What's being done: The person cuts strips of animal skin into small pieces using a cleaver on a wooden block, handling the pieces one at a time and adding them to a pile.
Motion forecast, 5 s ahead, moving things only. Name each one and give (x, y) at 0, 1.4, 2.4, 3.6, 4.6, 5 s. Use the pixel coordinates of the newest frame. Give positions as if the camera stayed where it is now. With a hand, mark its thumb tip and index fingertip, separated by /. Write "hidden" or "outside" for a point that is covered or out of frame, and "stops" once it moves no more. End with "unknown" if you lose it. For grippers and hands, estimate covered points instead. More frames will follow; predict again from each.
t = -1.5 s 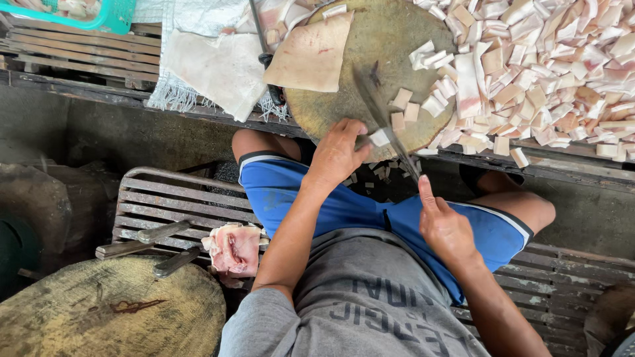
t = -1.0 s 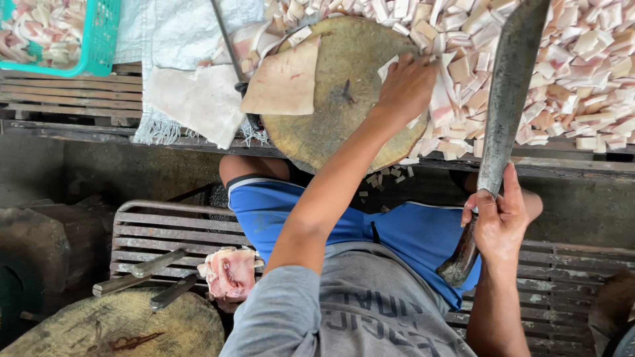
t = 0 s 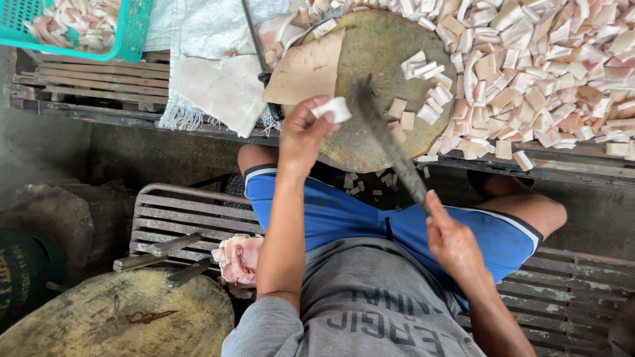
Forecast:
long steel cleaver: (399, 159) (397, 138) (448, 133) (442, 135) (486, 121) (434, 139)
long pale skin strip: (332, 110) (379, 138) (389, 132) (375, 145) (370, 146) (379, 137)
left hand: (332, 114)/(328, 98) (365, 156)/(362, 140) (382, 143)/(377, 133) (372, 165)/(365, 149) (376, 164)/(361, 147) (395, 160)/(378, 127)
right hand: (430, 224)/(433, 191) (435, 209)/(434, 180) (454, 198)/(469, 164) (445, 208)/(454, 186) (466, 213)/(492, 190) (450, 198)/(461, 164)

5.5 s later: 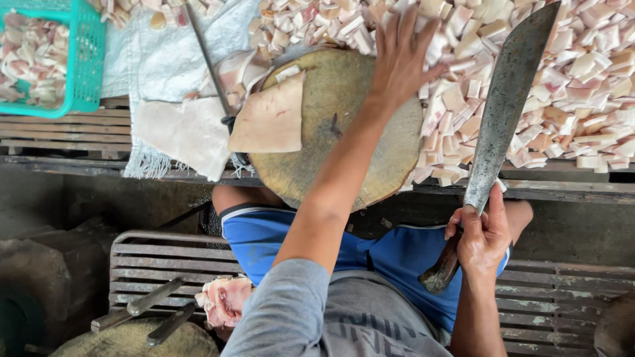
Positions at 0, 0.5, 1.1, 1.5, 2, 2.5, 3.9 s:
long steel cleaver: (493, 139) (498, 138) (428, 159) (490, 153) (487, 166) (431, 155) (402, 177)
ragged skin strip with red spot: hidden hidden (374, 169) (363, 173) (360, 174) (356, 173) (360, 164)
bunch of chopped skin pieces: (412, 35) (407, 58) hidden hidden hidden hidden hidden
left hand: (447, 67)/(437, 8) (439, 123)/(427, 108) (358, 169)/(362, 162) (340, 180)/(341, 172) (344, 180)/(345, 172) (342, 174)/(345, 171) (340, 187)/(340, 186)
right hand: (468, 209)/(496, 179) (470, 207)/(500, 178) (441, 226)/(451, 196) (463, 251)/(495, 246) (477, 253)/(495, 229) (450, 241)/(460, 213) (421, 247)/(429, 215)

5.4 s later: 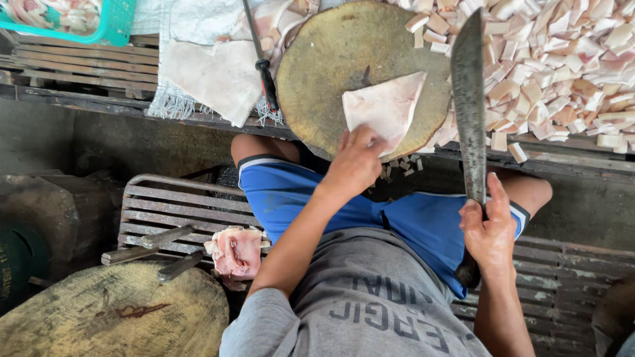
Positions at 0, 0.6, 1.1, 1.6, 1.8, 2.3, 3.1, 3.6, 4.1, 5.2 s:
long steel cleaver: (472, 134) (445, 149) (458, 128) (504, 109) (571, 165) (432, 146) (439, 139) (451, 112) (452, 113) (428, 117)
tan sheet of skin with pale underside: (383, 109) (386, 117) (384, 132) (382, 134) (381, 136) (395, 138) (378, 139) (388, 122) stops
left hand: (378, 158)/(386, 141) (367, 121)/(355, 110) (363, 130)/(357, 122) (358, 137)/(351, 134) (357, 136)/(351, 131) (383, 145)/(371, 134) (371, 133)/(365, 118) (379, 122)/(369, 108) (365, 126)/(352, 116) (369, 123)/(354, 114)
right hand: (472, 205)/(494, 174) (457, 213)/(466, 184) (461, 205)/(479, 176) (496, 195)/(528, 174) (496, 193)/(527, 183) (441, 191)/(451, 157) (456, 202)/(464, 170) (460, 190)/(473, 158) (473, 193)/(498, 159) (443, 190)/(455, 156)

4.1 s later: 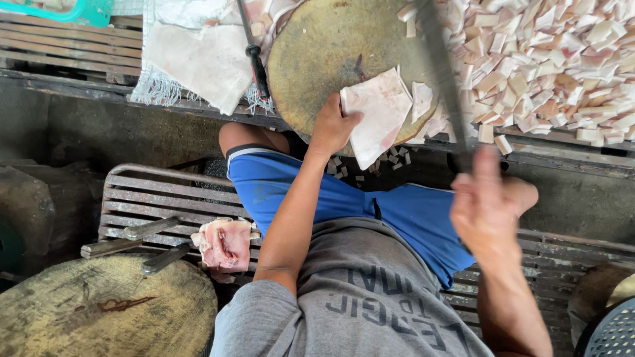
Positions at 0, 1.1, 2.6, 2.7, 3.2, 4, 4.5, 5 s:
long steel cleaver: (449, 99) (424, 104) (402, 123) (407, 118) (421, 116) (548, 140) (390, 107) (416, 91)
tan sheet of skin with pale underside: (377, 113) (378, 109) (381, 130) (376, 118) (375, 101) (366, 100) (376, 115) hidden
left hand: (359, 114)/(346, 104) (364, 110)/(348, 101) (372, 116)/(366, 104) (367, 115)/(360, 105) (362, 94)/(357, 82) (322, 88)/(308, 74) (375, 91)/(366, 74) (363, 120)/(358, 113)
right hand: (468, 180)/(495, 146) (437, 178)/(450, 144) (421, 172)/(429, 137) (425, 173)/(430, 140) (439, 179)/(448, 147) (512, 180)/(555, 165) (409, 168)/(415, 133) (428, 156)/(439, 120)

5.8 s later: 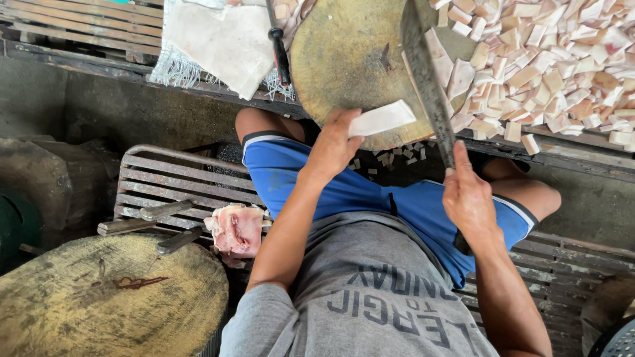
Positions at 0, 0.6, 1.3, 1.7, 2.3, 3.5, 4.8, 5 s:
long steel cleaver: (437, 111) (427, 112) (445, 116) (434, 125) (404, 115) (392, 115) (439, 118) (472, 116)
white rectangular skin strip: (381, 119) (386, 118) (383, 117) (386, 117) (387, 117) (373, 123) (378, 116) (384, 105)
left hand: (362, 139)/(358, 111) (366, 141)/(361, 122) (365, 138)/(359, 119) (368, 139)/(361, 120) (372, 139)/(365, 121) (366, 138)/(361, 124) (387, 134)/(376, 127) (379, 124)/(373, 116)
right hand: (451, 173)/(462, 140) (448, 181)/(453, 147) (465, 192)/(475, 158) (449, 185)/(454, 153) (438, 196)/(441, 161) (432, 187)/(431, 156) (458, 183)/(471, 149) (468, 175)/(488, 143)

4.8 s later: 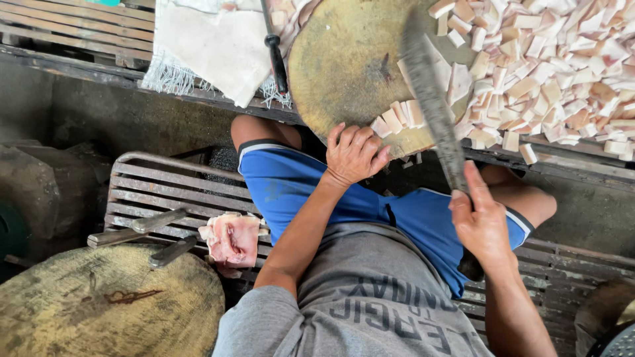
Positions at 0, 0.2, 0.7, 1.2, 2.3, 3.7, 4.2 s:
long steel cleaver: (440, 129) (473, 127) (494, 128) (453, 154) (499, 98) (452, 105) (415, 114)
tan rectangular skin strip: (424, 89) (424, 89) (430, 80) (399, 20) (396, 122) (385, 118) (378, 121)
left hand: (389, 144)/(378, 138) (381, 135)/(375, 127) (419, 68)/(423, 26) (390, 25)/(384, 26) (368, 141)/(372, 121) (377, 134)/(377, 111) (373, 134)/(372, 121)
right hand: (460, 194)/(473, 160) (470, 186)/(490, 154) (478, 186)/(505, 156) (459, 213)/(476, 181) (468, 187)/(487, 162) (459, 187)/(478, 151) (439, 188)/(447, 155)

